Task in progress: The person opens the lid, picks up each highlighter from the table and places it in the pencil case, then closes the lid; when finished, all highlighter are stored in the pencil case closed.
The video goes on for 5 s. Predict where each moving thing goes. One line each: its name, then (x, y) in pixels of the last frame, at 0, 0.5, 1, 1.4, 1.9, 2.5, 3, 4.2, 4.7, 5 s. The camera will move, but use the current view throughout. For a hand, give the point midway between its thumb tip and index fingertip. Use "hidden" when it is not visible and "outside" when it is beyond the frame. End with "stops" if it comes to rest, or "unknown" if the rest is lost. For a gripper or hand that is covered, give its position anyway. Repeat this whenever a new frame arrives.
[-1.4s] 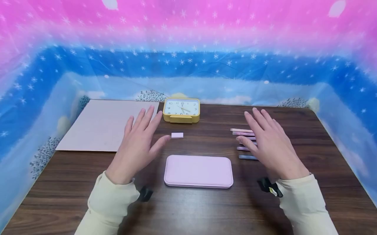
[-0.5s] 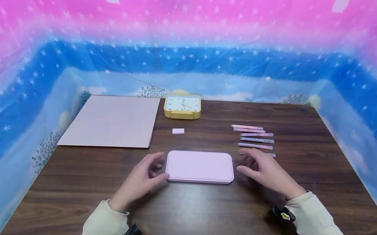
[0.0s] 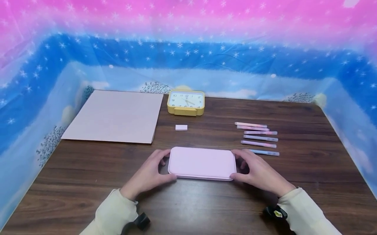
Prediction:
right hand: (225, 162) (224, 164) (224, 170) (222, 171) (219, 167) (216, 165) (218, 164) (233, 130) (225, 125) (225, 125)

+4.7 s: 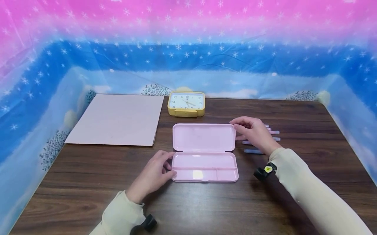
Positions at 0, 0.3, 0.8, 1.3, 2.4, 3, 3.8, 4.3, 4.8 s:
peach-orange highlighter: (252, 125) (252, 125) (252, 125) (252, 125) (252, 122) (260, 113) (217, 147) (207, 159) (204, 166)
right hand: (226, 125) (226, 125) (250, 118) (264, 119) (258, 122) (270, 118) (229, 147) (218, 156) (217, 160)

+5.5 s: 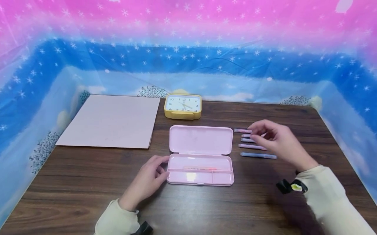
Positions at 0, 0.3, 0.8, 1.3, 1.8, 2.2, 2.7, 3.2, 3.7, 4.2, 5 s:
pink highlighter: (249, 131) (249, 131) (249, 131) (249, 131) (247, 129) (250, 123) (253, 115) (224, 124) (203, 160) (201, 160) (204, 164)
right hand: (244, 133) (259, 120) (260, 124) (255, 130) (251, 129) (255, 125) (260, 119) (236, 128) (212, 158) (210, 161) (244, 144)

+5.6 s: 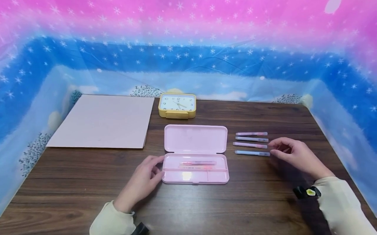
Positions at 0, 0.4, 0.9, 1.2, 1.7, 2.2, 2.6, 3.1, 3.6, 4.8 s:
light blue highlighter: (253, 153) (253, 153) (253, 152) (254, 149) (244, 140) (214, 145) (199, 156) (196, 158) stops
right hand: (262, 147) (260, 152) (260, 153) (263, 150) (254, 142) (226, 145) (211, 153) (209, 157) (224, 150) (260, 144)

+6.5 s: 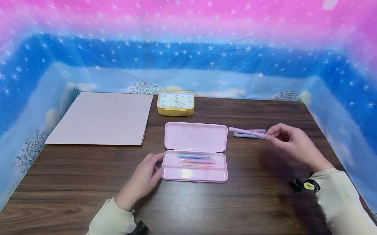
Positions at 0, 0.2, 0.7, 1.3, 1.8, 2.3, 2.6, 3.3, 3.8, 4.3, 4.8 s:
lilac-pink highlighter: (248, 133) (240, 135) (211, 147) (198, 155) (198, 158) stops
grey-lavender highlighter: (249, 136) (249, 136) (249, 136) (249, 136) (249, 136) (249, 136) (249, 136) (249, 136) (250, 136) (252, 138) (257, 133)
right hand: (259, 136) (250, 138) (223, 148) (211, 155) (214, 154) (237, 137) (253, 130) (260, 133) (256, 137) (259, 141) (265, 140)

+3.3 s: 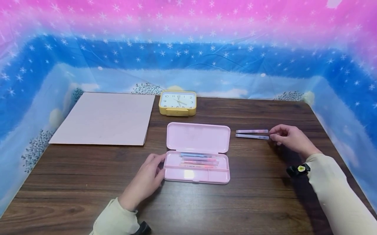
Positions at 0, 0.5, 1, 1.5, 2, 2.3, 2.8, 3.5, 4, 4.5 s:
grey-lavender highlighter: (252, 136) (252, 137) (254, 138) (259, 134) (228, 148) (211, 157) (194, 171) (188, 175) stops
right hand: (262, 134) (258, 138) (261, 141) (268, 140) (241, 150) (224, 157) (207, 168) (203, 170) (239, 144) (258, 127)

